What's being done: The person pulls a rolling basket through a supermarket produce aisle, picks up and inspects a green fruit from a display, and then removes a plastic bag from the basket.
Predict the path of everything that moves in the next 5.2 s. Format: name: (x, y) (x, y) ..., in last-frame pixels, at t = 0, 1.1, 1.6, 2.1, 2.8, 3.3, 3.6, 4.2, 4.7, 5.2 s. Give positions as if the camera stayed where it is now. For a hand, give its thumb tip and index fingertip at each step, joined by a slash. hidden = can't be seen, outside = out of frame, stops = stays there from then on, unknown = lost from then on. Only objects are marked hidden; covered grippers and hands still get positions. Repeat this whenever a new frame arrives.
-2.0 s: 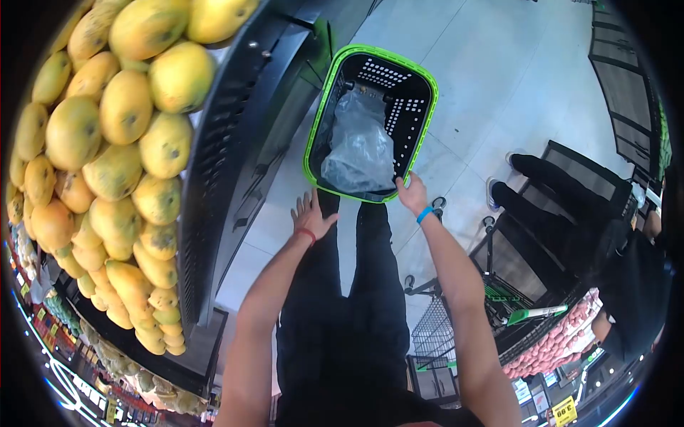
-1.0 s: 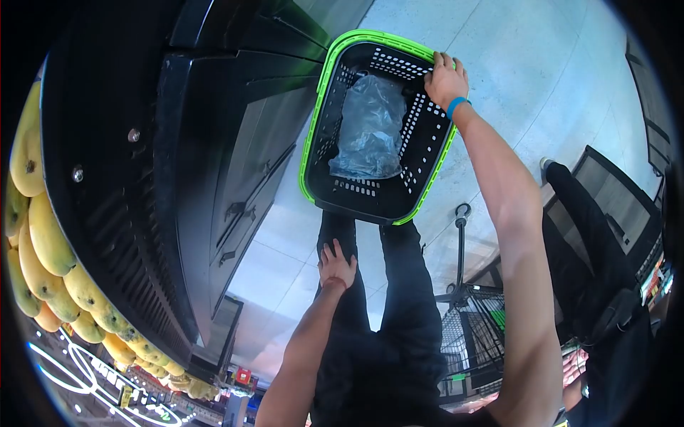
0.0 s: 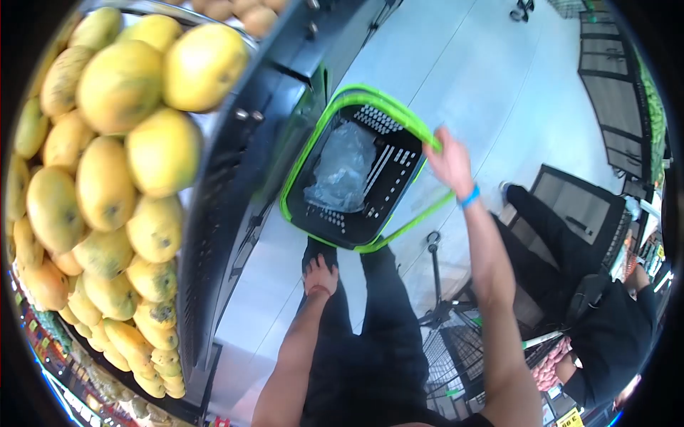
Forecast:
black rolling basket with green rim and handle: (356, 171) (352, 228) (354, 236) (356, 229) (370, 212) (393, 168) (404, 160) (442, 166) (448, 157) (444, 150)
clear plastic produce bag: (341, 173) (333, 242) (337, 255) (339, 248) (353, 232) (375, 194) (383, 187) (432, 198) (445, 182) (444, 174)
left hand: (334, 267)/(319, 256) (263, 375)/(246, 365) (281, 360)/(270, 344) (274, 352)/(270, 342) (295, 359)/(290, 350) (307, 340)/(312, 330) (309, 344)/(312, 327) (392, 323)/(394, 309) (405, 291)/(409, 297) (373, 254)/(375, 231)
right hand: (427, 145)/(437, 139) (328, 370)/(337, 361) (325, 359)/(336, 349) (332, 365)/(338, 355) (347, 366)/(353, 358) (354, 353)/(359, 341) (356, 350)/(362, 333) (420, 328)/(376, 325) (436, 323)/(398, 310) (458, 294)/(459, 287)

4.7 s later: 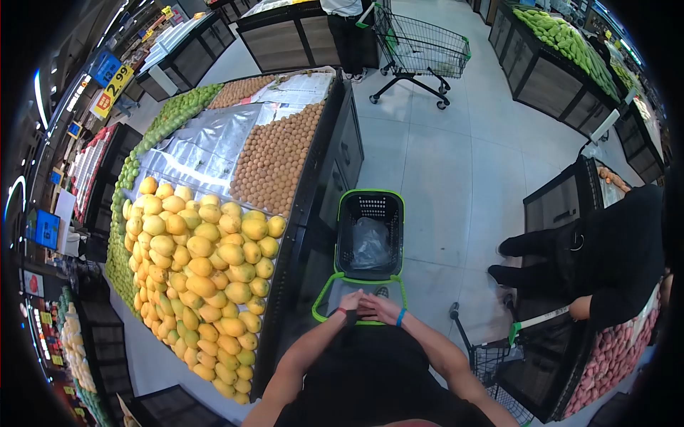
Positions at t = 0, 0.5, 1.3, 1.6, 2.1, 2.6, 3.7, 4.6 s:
black rolling basket with green rim and handle: (370, 235) (375, 233) (375, 194) (374, 172) (374, 157) (382, 147) (400, 120) (388, 105)
clear plastic produce bag: (370, 244) (376, 243) (373, 203) (370, 182) (368, 168) (377, 157) (398, 128) (386, 114)
left hand: (362, 291)/(368, 297) (347, 283)/(347, 274) (354, 257)/(351, 260) (368, 246)/(364, 254) (352, 218)/(355, 224) (332, 232)/(332, 235) (347, 200)/(343, 199) (359, 168)/(357, 171)
right hand: (371, 294)/(358, 298) (400, 292)/(406, 292) (415, 270)/(414, 271) (426, 242)/(427, 244) (416, 222)/(415, 224) (434, 215)/(433, 216) (466, 175)/(465, 176) (464, 141)/(464, 142)

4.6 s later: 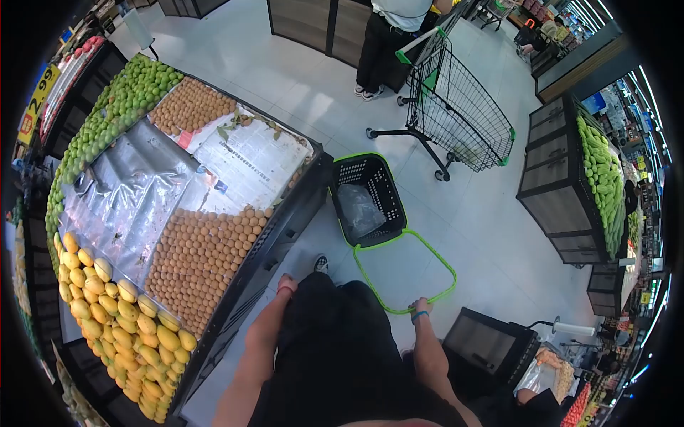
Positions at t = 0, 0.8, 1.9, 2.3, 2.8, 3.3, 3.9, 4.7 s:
black rolling basket with green rim and handle: (369, 200) (377, 169) (326, 125) (312, 112) (301, 90) (293, 79) (262, 77) (235, 75)
clear plastic produce bag: (360, 210) (377, 180) (329, 136) (315, 122) (305, 96) (298, 86) (266, 83) (238, 82)
left hand: (293, 280)/(291, 278) (336, 250)/(332, 257) (349, 153)/(342, 146) (336, 139)/(330, 138) (334, 143)/(332, 144) (336, 137)/(331, 138) (331, 94)/(325, 98) (291, 94)/(290, 97)
right hand: (423, 298)/(422, 299) (459, 235)/(464, 235) (413, 165)/(420, 163) (392, 142)/(396, 142) (369, 110)/(371, 112) (354, 103)/(356, 104) (328, 91)/(329, 95) (308, 67)/(309, 65)

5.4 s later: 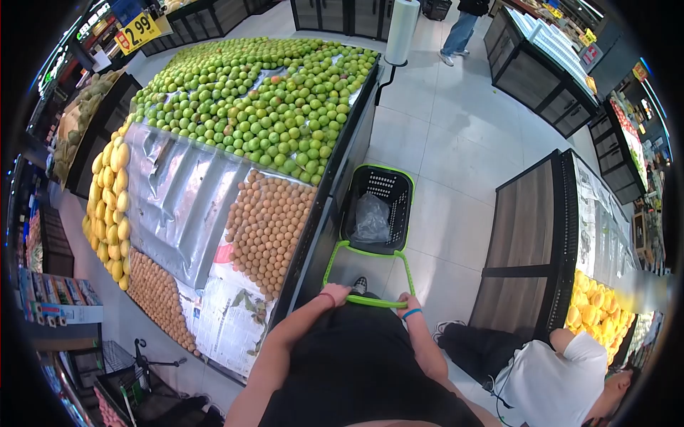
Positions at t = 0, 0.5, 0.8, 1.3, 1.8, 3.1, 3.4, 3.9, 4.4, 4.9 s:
black rolling basket with green rim and handle: (377, 209) (382, 196) (381, 189) (385, 180) (396, 170) (412, 140) (410, 131) (417, 119) (430, 107) (430, 93)
clear plastic produce bag: (371, 219) (374, 205) (373, 197) (378, 189) (391, 178) (409, 149) (407, 138) (413, 126) (428, 113) (429, 99)
left hand: (344, 300)/(344, 294) (350, 285)/(353, 279) (358, 271)/(360, 265) (359, 263)/(361, 256) (379, 246)/(379, 240) (413, 215)/(407, 215) (420, 202)/(413, 203) (432, 184)/(425, 186) (465, 160)/(456, 165) (469, 143)/(458, 150)
right hand: (403, 294)/(406, 296) (412, 279)/(411, 283) (427, 282)/(420, 283) (413, 287)/(412, 288) (424, 270)/(420, 274) (456, 204)/(451, 204) (453, 187)/(446, 187) (456, 171)/(453, 171) (476, 150)/(474, 149) (475, 130)/(474, 129)

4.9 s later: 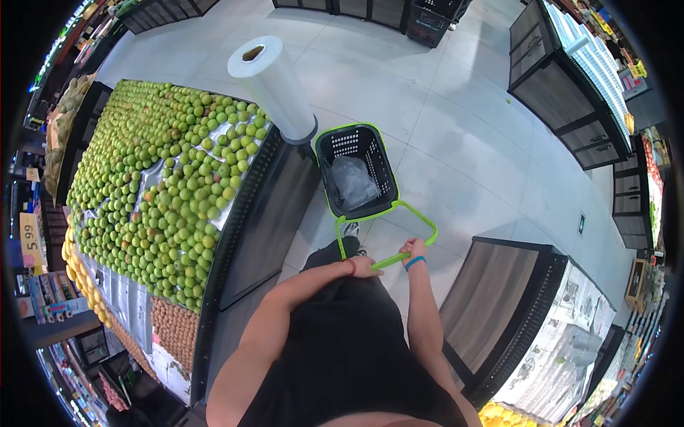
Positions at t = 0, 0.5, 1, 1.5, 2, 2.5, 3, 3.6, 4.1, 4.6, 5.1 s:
black rolling basket with green rim and handle: (357, 172) (354, 144) (350, 122) (352, 103) (335, 93) (308, 89) (288, 87) (271, 77) (267, 64) stops
clear plastic produce bag: (354, 183) (351, 153) (352, 130) (358, 111) (343, 99) (314, 94) (294, 93) (278, 82) (274, 68) stops
left hand: (383, 275)/(373, 270) (403, 240)/(391, 240) (424, 195)/(410, 204) (432, 158)/(421, 166) (421, 139)/(411, 147) (402, 125)/(395, 128) (381, 110)/(375, 115) (356, 94)/(352, 100) (344, 76)/(338, 84) (319, 79)/(319, 83) (347, 74)/(348, 75)
right hand: (413, 239)/(411, 240) (426, 195)/(423, 196) (431, 150)/(428, 151) (429, 115)/(427, 116) (419, 103)/(415, 105) (398, 84)/(399, 89) (379, 78)/(377, 80) (355, 61)/(356, 63) (348, 44)/(352, 49) (343, 40)/(346, 43) (339, 38)/(343, 41)

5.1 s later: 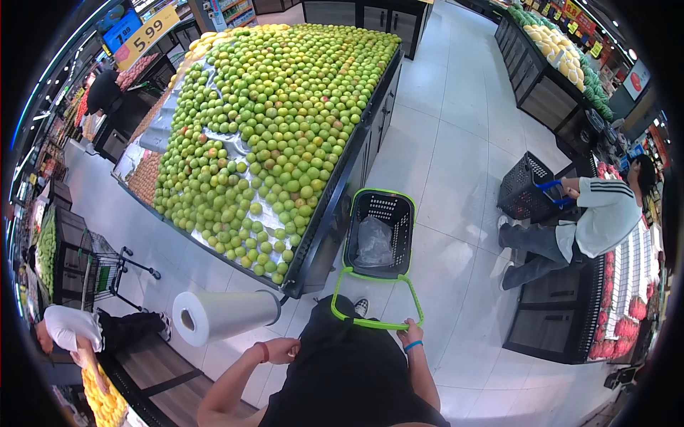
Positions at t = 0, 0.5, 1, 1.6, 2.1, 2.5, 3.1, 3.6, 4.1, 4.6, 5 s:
black rolling basket with green rim and handle: (379, 234) (384, 232) (390, 230) (393, 228) (391, 218) (381, 199) (383, 178) (402, 159) (412, 148) (414, 137) (413, 122)
clear plastic produce bag: (374, 242) (378, 241) (386, 239) (389, 238) (384, 227) (372, 206) (374, 186) (397, 166) (409, 156) (410, 143) (408, 128)
left hand: (292, 356)/(296, 354) (316, 346)/(319, 339) (335, 340)/(337, 334) (344, 343)/(346, 340) (350, 329)/(349, 326) (365, 274)/(358, 273) (375, 265)/(372, 263) (380, 238)/(378, 234) (396, 221)/(393, 218) (405, 206)/(401, 204) (413, 180)/(409, 179)
right hand: (408, 319)/(406, 322) (417, 309)/(414, 312) (423, 302)/(420, 304) (426, 297)/(425, 299) (425, 299)/(426, 300) (422, 294)/(420, 292) (423, 264)/(422, 262) (435, 233)/(431, 234) (445, 220)/(443, 222) (450, 209)/(448, 211) (456, 186)/(454, 188)

